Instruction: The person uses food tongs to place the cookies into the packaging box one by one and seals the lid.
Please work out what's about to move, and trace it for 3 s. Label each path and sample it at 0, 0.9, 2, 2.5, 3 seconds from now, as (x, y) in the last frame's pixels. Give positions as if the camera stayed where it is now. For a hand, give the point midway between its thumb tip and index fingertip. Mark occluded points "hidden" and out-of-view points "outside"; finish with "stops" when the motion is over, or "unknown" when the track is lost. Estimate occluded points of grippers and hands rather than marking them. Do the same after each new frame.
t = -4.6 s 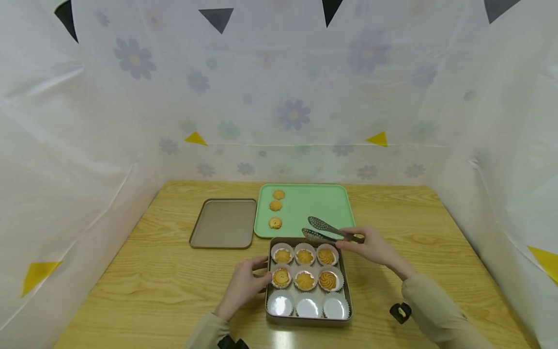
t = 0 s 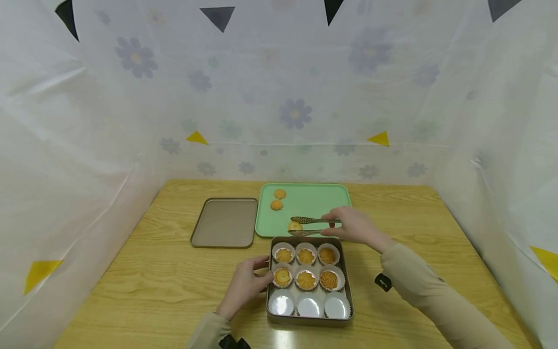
perforated metal food tongs: (316, 227) (316, 265) (301, 289) stops
golden ring-shaped cookie: (295, 227) (294, 271) (283, 301) stops
right hand: (324, 228) (325, 264) (312, 287) stops

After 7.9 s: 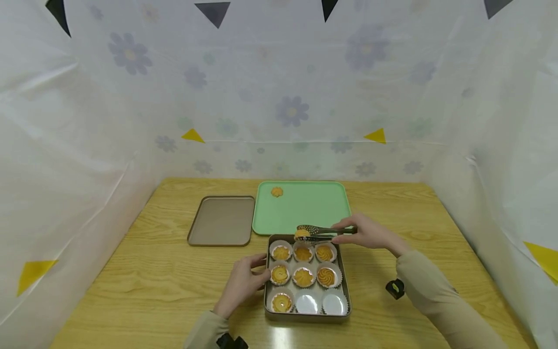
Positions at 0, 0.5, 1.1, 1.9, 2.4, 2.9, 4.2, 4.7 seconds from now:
perforated metal food tongs: (327, 234) (335, 256) (334, 272) (330, 282) (324, 285) (323, 285) (321, 267) hidden
golden swirl cookie: (302, 235) (310, 260) (310, 281) (309, 296) (307, 300) stops
right hand: (334, 236) (344, 256) (343, 273) (337, 281) (333, 282) (332, 282) (332, 266) unknown

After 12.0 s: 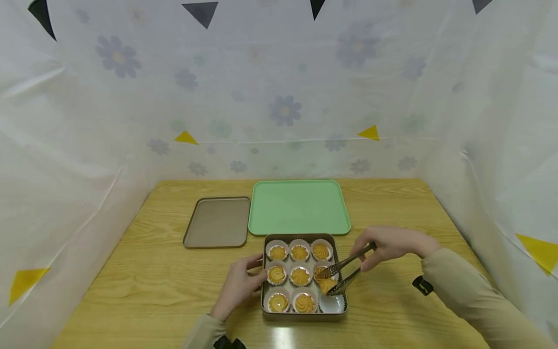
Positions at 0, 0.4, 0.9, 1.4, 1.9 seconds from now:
perforated metal food tongs: (348, 269) (344, 276) (343, 278) (341, 278) hidden
golden swirl cookie: (328, 285) (329, 295) (329, 298) (329, 298) hidden
right hand: (358, 267) (353, 272) (350, 275) (348, 277) unknown

